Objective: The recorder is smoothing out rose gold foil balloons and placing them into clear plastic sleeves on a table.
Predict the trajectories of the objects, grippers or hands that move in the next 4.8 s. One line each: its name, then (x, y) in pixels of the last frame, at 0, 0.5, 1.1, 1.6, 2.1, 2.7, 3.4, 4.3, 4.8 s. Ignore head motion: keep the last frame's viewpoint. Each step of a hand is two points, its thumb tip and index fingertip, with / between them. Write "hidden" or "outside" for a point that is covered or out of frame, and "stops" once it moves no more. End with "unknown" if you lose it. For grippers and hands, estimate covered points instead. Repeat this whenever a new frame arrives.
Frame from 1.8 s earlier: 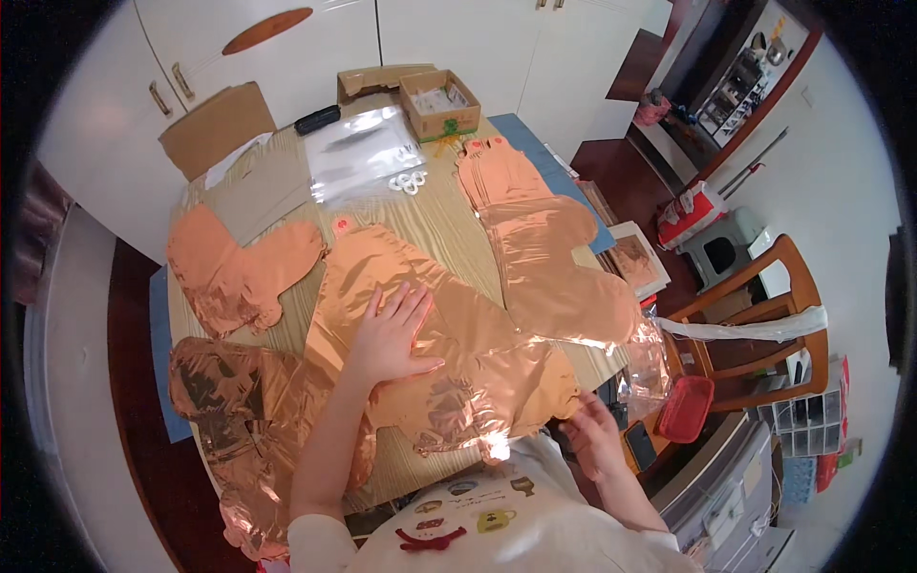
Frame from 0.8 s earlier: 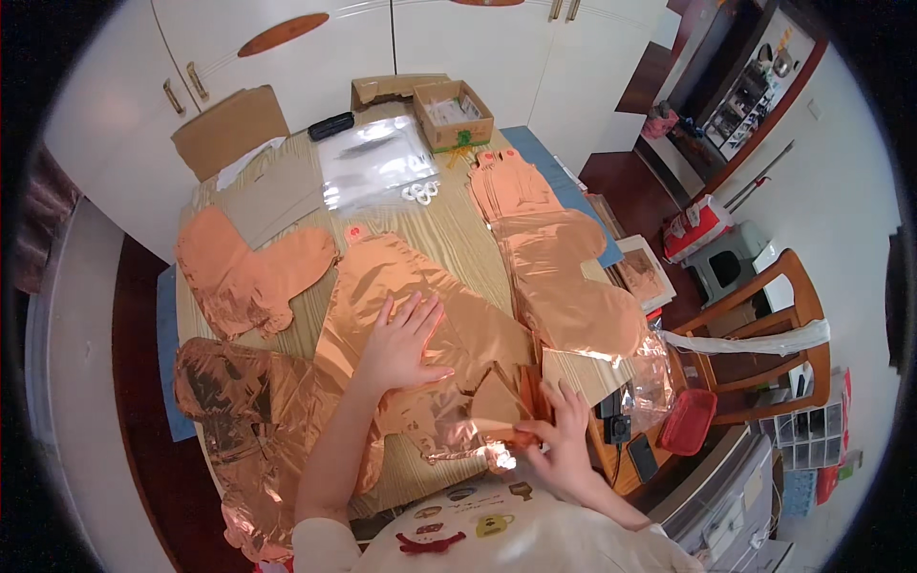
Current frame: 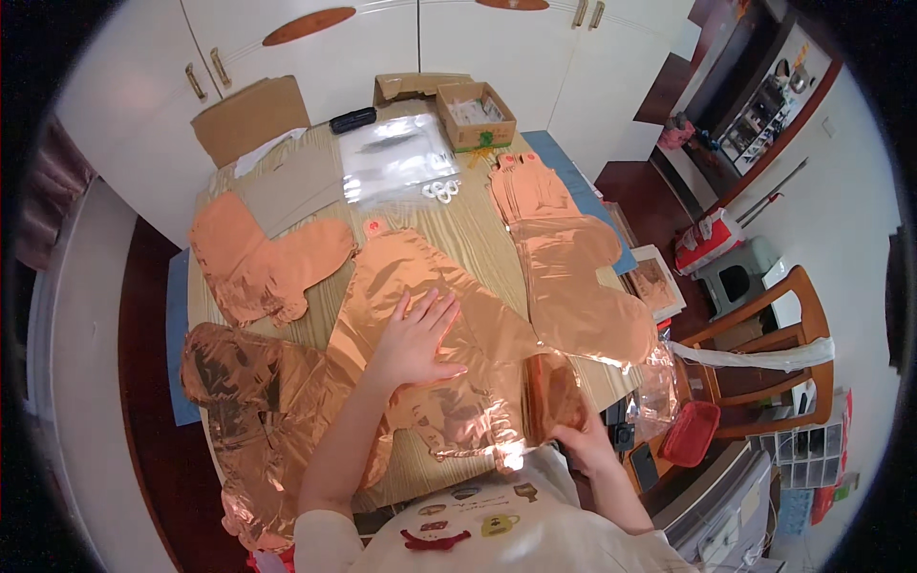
left hand: (461, 368)/(455, 304) (461, 368)/(455, 302) (463, 368)/(454, 301) (464, 371)/(454, 300) (463, 376)/(455, 301) (465, 377)/(455, 301) (460, 366)/(467, 320) (472, 401)/(472, 329) (473, 401)/(472, 329)
right hand: (543, 432)/(555, 389) (521, 440)/(537, 407) (495, 463)/(470, 451) (518, 415)/(519, 382) (498, 420)/(498, 383) (497, 425)/(494, 388) (498, 431)/(491, 388) (523, 461)/(489, 385) (504, 418)/(491, 378)

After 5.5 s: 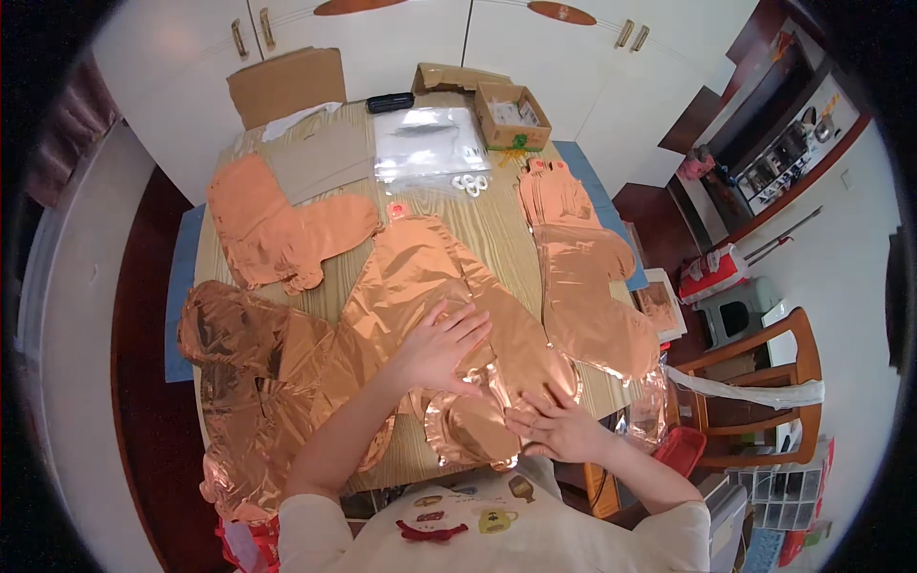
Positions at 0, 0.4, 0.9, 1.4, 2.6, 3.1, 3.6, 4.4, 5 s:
left hand: (478, 393)/(485, 323) (477, 392)/(485, 323) (477, 392)/(485, 322) (451, 369)/(454, 312) (473, 378)/(477, 336) (466, 390)/(466, 341) (462, 391)/(464, 342) (459, 338)/(456, 284) (452, 336)/(454, 294)
right hand: (526, 453)/(507, 419) (529, 452)/(516, 426) (505, 411)/(494, 359) (501, 407)/(490, 358) (482, 420)/(471, 370) (510, 391)/(513, 350) (557, 395)/(571, 365) (496, 395)/(492, 359) (499, 406)/(498, 346)

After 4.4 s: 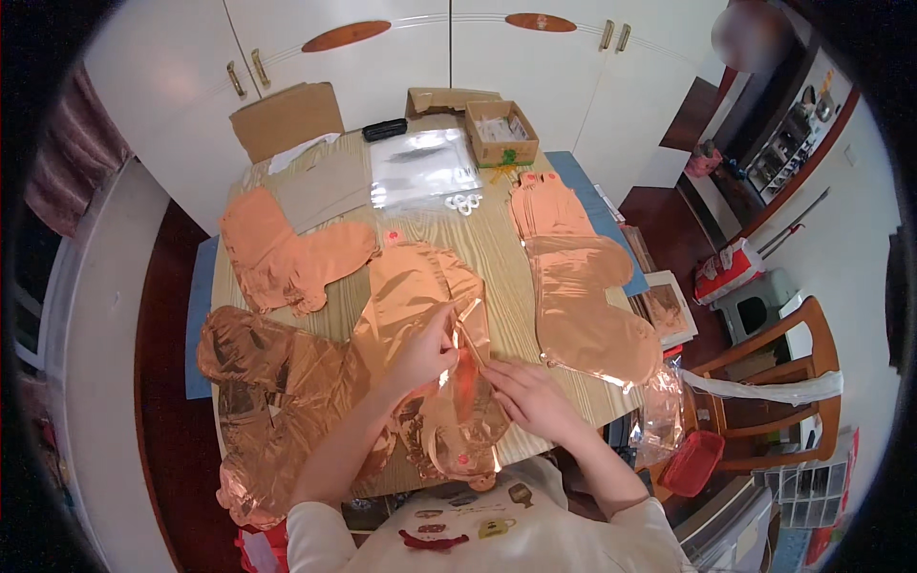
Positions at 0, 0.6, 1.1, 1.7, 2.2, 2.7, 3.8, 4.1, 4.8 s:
left hand: (457, 353)/(452, 301) (449, 351)/(451, 311) (475, 363)/(494, 356) (496, 411)/(506, 380) (477, 412)/(492, 388) (474, 345)/(464, 308) (462, 299)/(450, 295) (466, 352)/(473, 313) (464, 380)/(463, 328)
right hand: (491, 406)/(486, 371) (494, 416)/(492, 359) (521, 371)/(518, 339) (561, 379)/(546, 348) (537, 434)/(540, 419) (482, 446)/(471, 423) (489, 421)/(490, 381) (494, 416)/(490, 379) (486, 381)/(476, 354)

